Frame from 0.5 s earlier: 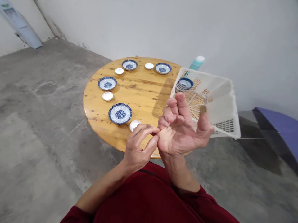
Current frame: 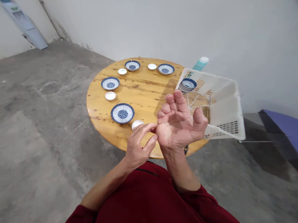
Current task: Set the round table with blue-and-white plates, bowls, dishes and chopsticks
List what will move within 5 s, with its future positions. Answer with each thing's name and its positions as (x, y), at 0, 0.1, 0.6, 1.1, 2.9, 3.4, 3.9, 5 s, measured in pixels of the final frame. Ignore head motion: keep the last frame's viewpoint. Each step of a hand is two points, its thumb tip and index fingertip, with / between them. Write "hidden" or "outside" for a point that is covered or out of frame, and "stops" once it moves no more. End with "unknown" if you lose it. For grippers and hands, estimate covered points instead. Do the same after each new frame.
left hand: (155, 136)/(157, 126) (156, 137)/(158, 128) (160, 141)/(163, 128) (159, 142)/(167, 139) (153, 136)/(150, 144) (148, 137)/(146, 148) unknown
right hand: (201, 107)/(177, 95) (203, 108)/(179, 95) (218, 111)/(190, 91) (222, 120)/(190, 99) (175, 111)/(159, 109) (161, 118)/(147, 117) (120, 124)/(109, 123) (25, 94)/(18, 96)

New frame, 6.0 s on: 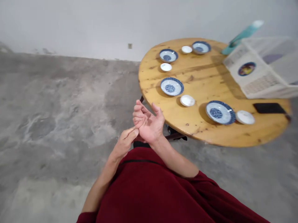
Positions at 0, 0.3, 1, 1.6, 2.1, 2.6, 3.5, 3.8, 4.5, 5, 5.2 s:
left hand: (140, 129)/(145, 133) (145, 114)/(141, 121) (155, 68)/(146, 75) (145, 49)/(139, 52) (133, 30)/(128, 37) unknown
right hand: (151, 101)/(139, 100) (154, 94)/(145, 93) (165, 54)/(159, 54) (155, 36)/(152, 36) (139, 15)/(137, 19) (159, 14)/(157, 14) (175, 5)/(175, 9) outside/(179, 1) outside outside/(181, 1) outside/(180, 4)

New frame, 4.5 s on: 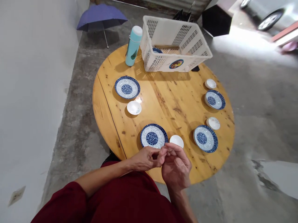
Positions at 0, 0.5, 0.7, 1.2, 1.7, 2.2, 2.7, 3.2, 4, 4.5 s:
blue-and-white plate: (127, 88) (127, 88) (127, 88) (127, 88) (127, 88) (127, 88) (127, 88) (127, 84) (159, 136) (155, 136)
left hand: (168, 167)/(156, 164) (170, 168)/(160, 166) (170, 166)/(162, 167) (165, 166)/(162, 167) (164, 166)/(159, 168) (160, 165)/(154, 168) (137, 129)/(135, 133) (120, 89)/(122, 93) (149, 134)/(146, 136) (147, 133)/(144, 136)
right hand: (176, 157)/(168, 145) (186, 158)/(175, 145) (190, 157)/(176, 145) (189, 155)/(175, 145) (183, 152)/(171, 143) (179, 151)/(166, 142) (164, 142)/(155, 136) (177, 159)/(169, 153) (177, 147)/(171, 153) (168, 147)/(166, 145)

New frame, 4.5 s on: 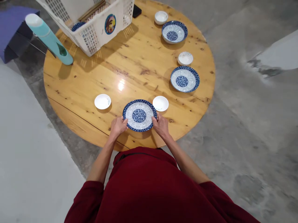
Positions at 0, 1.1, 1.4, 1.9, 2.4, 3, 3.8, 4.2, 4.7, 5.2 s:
blue-and-white plate: (139, 115) (140, 113) (151, 121) (194, 126) (216, 154) outside (269, 78) (237, 61) (211, 57) (200, 64)
left hand: (127, 120)/(126, 125) (126, 115)/(125, 117) (134, 122)/(132, 126) (167, 123)/(164, 126) (187, 139)/(184, 141) (246, 134)/(244, 139) (227, 89)/(229, 95) (202, 80)/(206, 83) (187, 81)/(191, 82) (184, 83)/(182, 84)
right hand: (153, 117)/(152, 117) (149, 115)/(148, 116) (156, 122)/(157, 124) (197, 129)/(193, 132) (217, 158)/(211, 159) (290, 151)/(276, 153) (259, 84)/(250, 89) (228, 66)/(231, 69) (204, 62)/(200, 66) (196, 67)/(186, 67)

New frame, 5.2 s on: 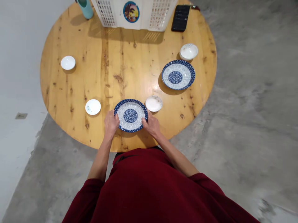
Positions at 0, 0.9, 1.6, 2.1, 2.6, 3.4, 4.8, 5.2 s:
blue-and-white plate: (131, 115) (127, 113) (126, 120) (146, 132) (176, 151) (215, 150) (230, 80) (204, 68)
left hand: (116, 115)/(117, 115) (114, 109)/(113, 108) (119, 116)/(118, 114) (137, 126)/(134, 123) (164, 138)/(163, 135) (200, 137)/(197, 133) (211, 84)/(210, 88) (188, 76)/(190, 80)
right hand: (142, 118)/(145, 111) (139, 116)/(142, 112) (137, 119)/(139, 117) (159, 129)/(154, 127) (190, 157)/(185, 152) (233, 157)/(225, 154) (246, 74)/(234, 77) (219, 57)/(213, 62)

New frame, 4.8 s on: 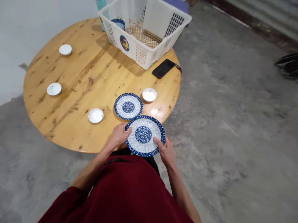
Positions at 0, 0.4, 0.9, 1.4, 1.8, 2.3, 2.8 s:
blue-and-white plate: (145, 135) (136, 113) (132, 107) (130, 107) (127, 107) (126, 108) (127, 110)
left hand: (130, 128)/(129, 131) (122, 111)/(122, 115) (119, 106)/(120, 109) (117, 106)/(117, 106) (114, 105)/(113, 104) (116, 103)/(115, 105) (120, 103)/(121, 107)
right hand: (154, 137)/(154, 135) (147, 112)/(147, 114) (141, 104)/(144, 105) (140, 105)/(141, 100) (137, 104)/(139, 100) (134, 104)/(134, 106) (137, 108)/(135, 108)

